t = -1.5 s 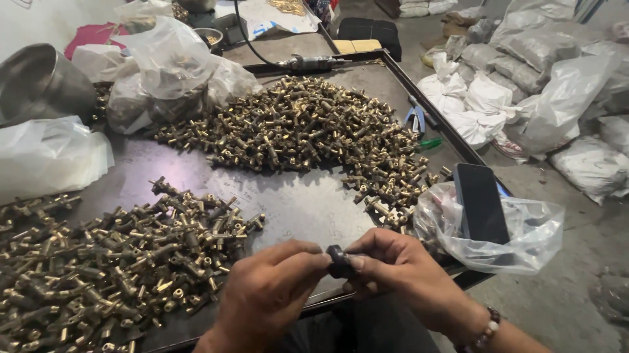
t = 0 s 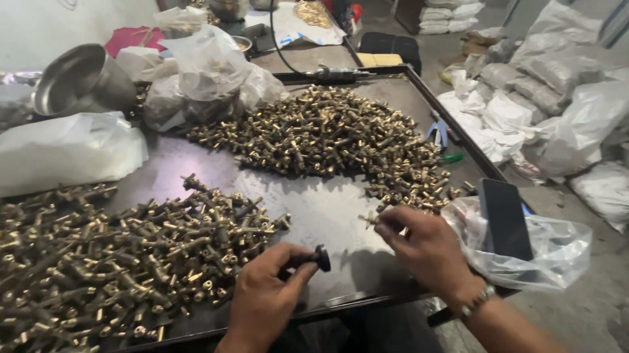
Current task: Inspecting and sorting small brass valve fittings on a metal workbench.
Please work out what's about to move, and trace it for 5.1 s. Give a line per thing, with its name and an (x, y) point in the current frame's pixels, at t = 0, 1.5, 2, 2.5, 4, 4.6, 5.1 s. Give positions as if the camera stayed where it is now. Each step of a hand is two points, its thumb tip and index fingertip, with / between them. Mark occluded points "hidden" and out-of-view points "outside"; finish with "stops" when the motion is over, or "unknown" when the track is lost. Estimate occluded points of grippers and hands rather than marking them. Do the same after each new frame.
black round knob tool: (321, 259) (336, 278) (345, 280) (325, 274) (339, 259) (336, 260) (340, 265)
small brass valve fitting: (374, 221) (351, 275) (361, 282) hidden hidden hidden hidden
small brass valve fitting: hidden hidden hidden hidden (358, 246) (357, 261) (360, 268)
left hand: (313, 267)/(308, 258) (321, 278)/(324, 278) (334, 290)/(332, 278) (316, 282)/(308, 274) (328, 268)/(326, 259) (327, 270)/(327, 259) (330, 274)/(330, 263)
right hand: (381, 229)/(384, 225) (359, 278)/(356, 267) (366, 273)/(357, 280) (324, 229)/(319, 179) (373, 243)/(361, 237) (371, 267)/(365, 257) (370, 273)/(361, 264)

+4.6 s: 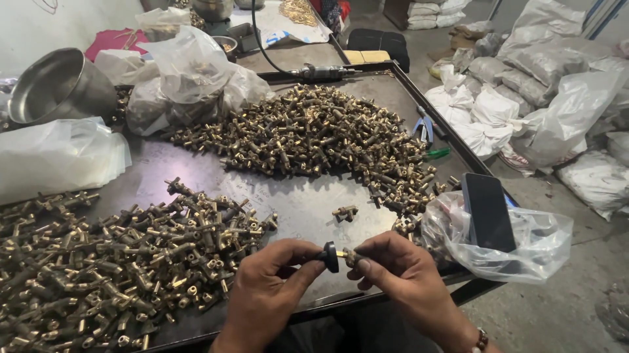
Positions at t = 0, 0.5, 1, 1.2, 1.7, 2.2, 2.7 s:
black round knob tool: (330, 257) (334, 262) (332, 249) (333, 246) (330, 255) (341, 249) (333, 260)
left hand: (321, 267)/(321, 256) (324, 271)/(323, 260) (322, 256)/(323, 245) (325, 254)/(324, 241) (318, 256)/(320, 252) (329, 257)/(332, 246) (319, 260)/(319, 256)
right hand: (366, 264)/(360, 254) (365, 269)/(356, 261) (358, 260)/(351, 254) (358, 258)/(350, 252) (353, 267)/(348, 251) (360, 254)/(352, 256) (355, 269)/(352, 254)

